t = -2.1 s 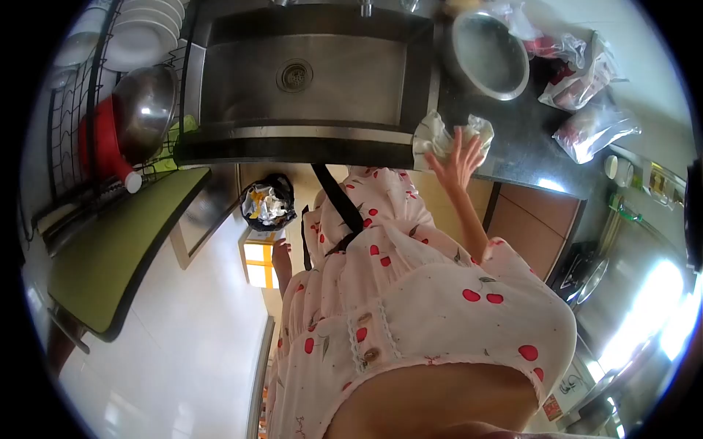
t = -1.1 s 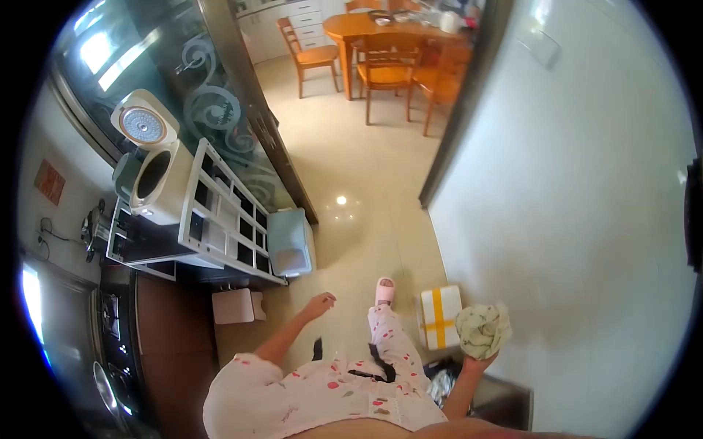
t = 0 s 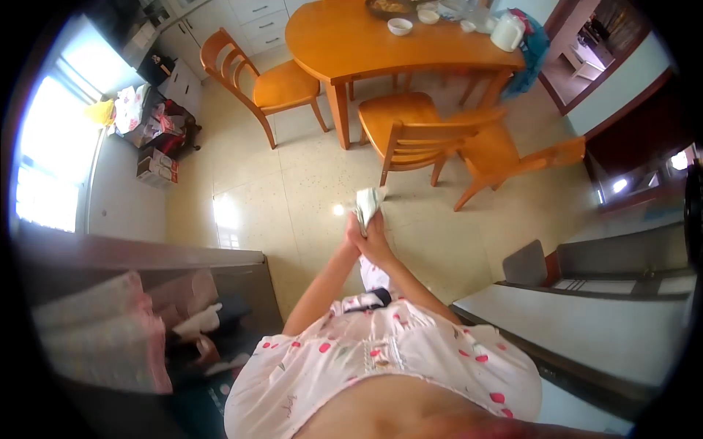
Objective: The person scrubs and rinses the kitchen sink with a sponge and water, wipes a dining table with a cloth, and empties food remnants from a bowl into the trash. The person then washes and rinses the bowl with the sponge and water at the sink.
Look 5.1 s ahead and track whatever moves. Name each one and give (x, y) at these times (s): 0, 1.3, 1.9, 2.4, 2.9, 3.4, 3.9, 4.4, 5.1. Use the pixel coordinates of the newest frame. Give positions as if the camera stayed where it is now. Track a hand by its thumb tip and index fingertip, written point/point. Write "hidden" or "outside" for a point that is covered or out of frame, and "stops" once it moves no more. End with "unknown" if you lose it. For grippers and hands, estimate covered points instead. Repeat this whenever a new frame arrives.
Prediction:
white patterned cloth: (368, 205) (439, 44) (461, 41) (415, 45) (355, 57) (316, 52) (349, 40) (378, 32) (341, 32)
small white bowl: (400, 26) (404, 21) (387, 25) (377, 20) (338, 17) (289, 22) (276, 25) (293, 18) (289, 16)
left hand: (350, 207)/(371, 205) (398, 28)/(397, 24) (379, 24)/(377, 25) (371, 19)/(367, 23) (331, 18)/(330, 20) (280, 26)/(283, 25) (270, 26)/(268, 27) (285, 19)/(286, 21) (281, 18)/(283, 19)
right hand: (347, 230)/(358, 202) (427, 47)/(435, 43) (461, 47)/(463, 44) (479, 49)/(484, 49) (360, 61)/(356, 58) (323, 53)/(321, 50) (336, 5)/(337, 2) (373, 35)/(376, 34) (339, 37)/(341, 31)

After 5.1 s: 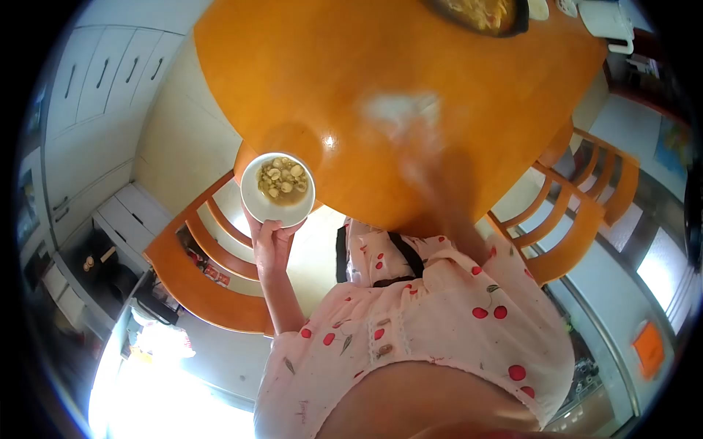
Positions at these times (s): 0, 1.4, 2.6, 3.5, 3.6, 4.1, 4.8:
white patterned cloth: (402, 112) (562, 149) (597, 52) (521, 184) (491, 225) (507, 325) (493, 369)
small white bowl: (278, 190) (238, 182) (506, 190) (507, 226) (492, 244) (485, 321) (524, 347)
left hand: (280, 224)/(254, 185) (235, 224)/(212, 181) (515, 219)/(493, 183) (505, 258)/(494, 218) (485, 276)/(479, 237) (469, 339)/(487, 309) (522, 351)/(530, 340)
right hand: (416, 142)/(411, 122) (496, 106)/(504, 97) (574, 42)/(574, 39) (495, 198)/(499, 187) (465, 234)/(464, 228) (498, 309)/(500, 296) (484, 370)/(488, 365)

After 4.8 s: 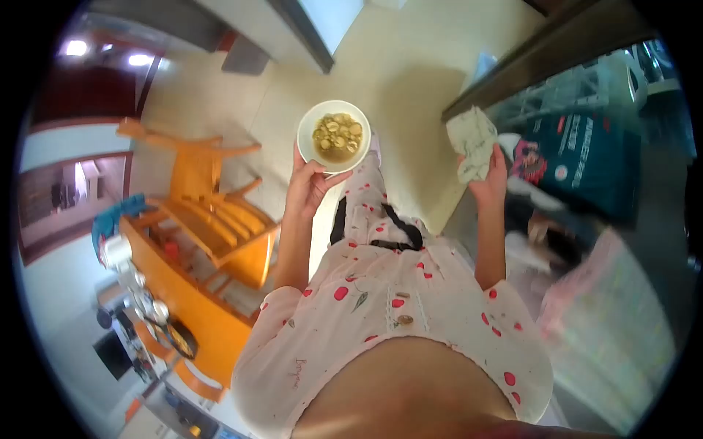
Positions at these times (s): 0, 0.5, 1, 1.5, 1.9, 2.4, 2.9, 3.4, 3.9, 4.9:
white patterned cloth: (472, 143) outside outside outside outside outside outside hidden hidden hidden
small white bowl: (334, 136) outside outside outside outside outside outside hidden hidden hidden
left hand: (324, 169)/(310, 131) outside outside outside outside outside outside unknown
right hand: (495, 147)/(482, 134) (511, 2)/outside outside outside outside outside outside unknown

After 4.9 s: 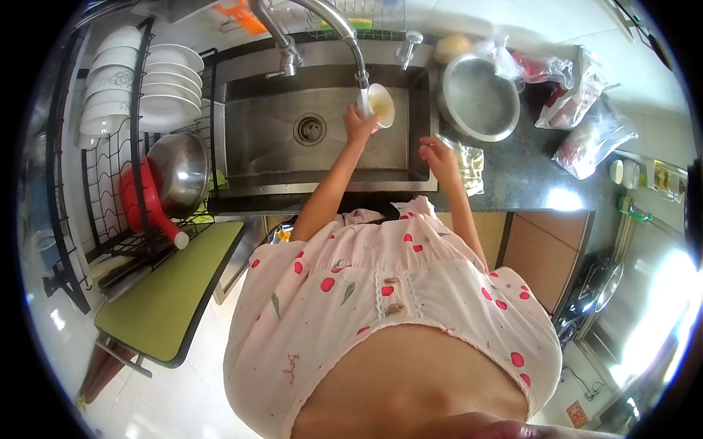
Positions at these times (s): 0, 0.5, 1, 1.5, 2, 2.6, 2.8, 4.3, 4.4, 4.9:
small white bowl: (377, 105) (362, 116) (322, 117) (357, 118) (363, 120) (373, 114) (385, 115) (367, 112) (358, 120) (335, 133)
left hand: (378, 116)/(366, 107) (351, 133)/(355, 130) (322, 127)/(327, 116) (352, 131)/(354, 122) (355, 127)/(350, 122) (361, 118)/(361, 116) (371, 123)/(368, 115) (363, 128)/(357, 106) (354, 133)/(347, 113) (329, 140)/(321, 127)
right hand: (424, 149)/(422, 141) (394, 125)/(399, 116) (410, 149)/(413, 138) (382, 121)/(391, 109) (367, 104)/(372, 100) (375, 103)/(371, 94) (385, 96)/(388, 91) (340, 26)/(339, 18) (350, 24)/(350, 15) (342, 27)/(349, 25)

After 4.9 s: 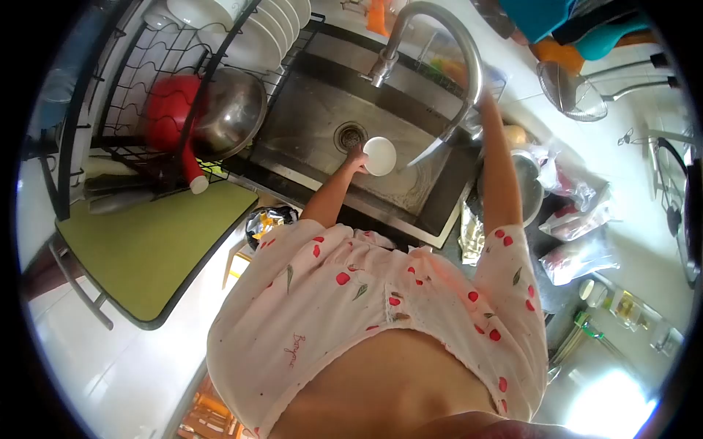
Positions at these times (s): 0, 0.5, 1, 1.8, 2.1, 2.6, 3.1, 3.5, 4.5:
small white bowl: (378, 156) (379, 159) (379, 159) (403, 145) (405, 155) (408, 158) (401, 139) (407, 149) (411, 148)
yellow and green sponge: (450, 72) (495, 155) (450, 174) (407, 157) (410, 160) (420, 150) (421, 127) (410, 133) (430, 142)
left hand: (368, 159)/(365, 143) (369, 117)/(364, 123) (372, 83)/(366, 90) (394, 159)/(386, 138) (390, 165)/(385, 144) (395, 165)/(393, 147) (394, 154)/(389, 134) (392, 142)/(400, 129) (399, 136)/(423, 127)
right hand: (444, 73)/(447, 73) (485, 163)/(501, 151) (450, 185)/(459, 174) (405, 163)/(418, 150) (405, 156)/(446, 149) (405, 155)/(443, 144) (415, 131)/(421, 124) (415, 134)/(416, 125) (421, 139)/(427, 140)

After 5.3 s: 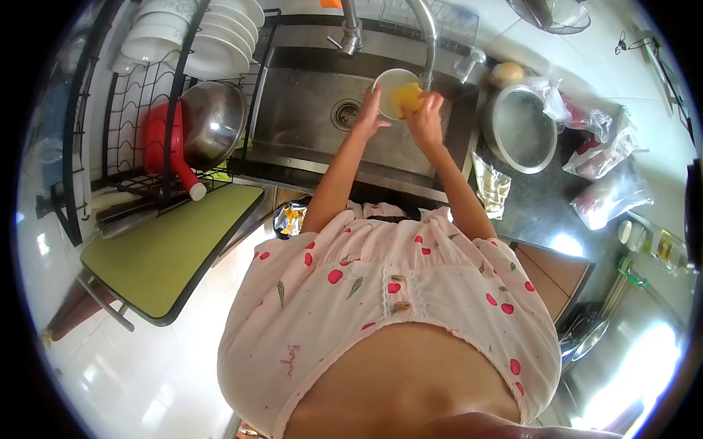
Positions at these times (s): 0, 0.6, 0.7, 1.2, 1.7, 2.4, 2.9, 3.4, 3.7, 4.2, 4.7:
small white bowl: (395, 93) (401, 99) (400, 95) (403, 109) (392, 106) (385, 117) (389, 112) (383, 123) (396, 114) (397, 107) (405, 127)
yellow and green sponge: (406, 98) (413, 93) (412, 88) (389, 118) (384, 113) (409, 132) (410, 116) (387, 100) (391, 128) (420, 122) (406, 95)
left hand: (380, 85)/(382, 87) (401, 94)/(389, 88) (402, 92)/(391, 86) (391, 90)/(395, 90) (379, 86)/(381, 88) (359, 104)/(377, 101) (378, 94)/(380, 109) (376, 81)/(386, 91) (379, 95)/(387, 100) (369, 93)/(381, 93) (389, 98)/(398, 106)
right hand: (406, 105)/(425, 92) (400, 91)/(396, 96) (397, 89)/(395, 93) (391, 122)/(384, 112) (385, 138)/(385, 120) (407, 100)/(404, 111) (422, 107)/(411, 104) (383, 117)/(386, 104) (389, 138)/(393, 129) (426, 117)/(423, 110) (414, 95)/(404, 99)

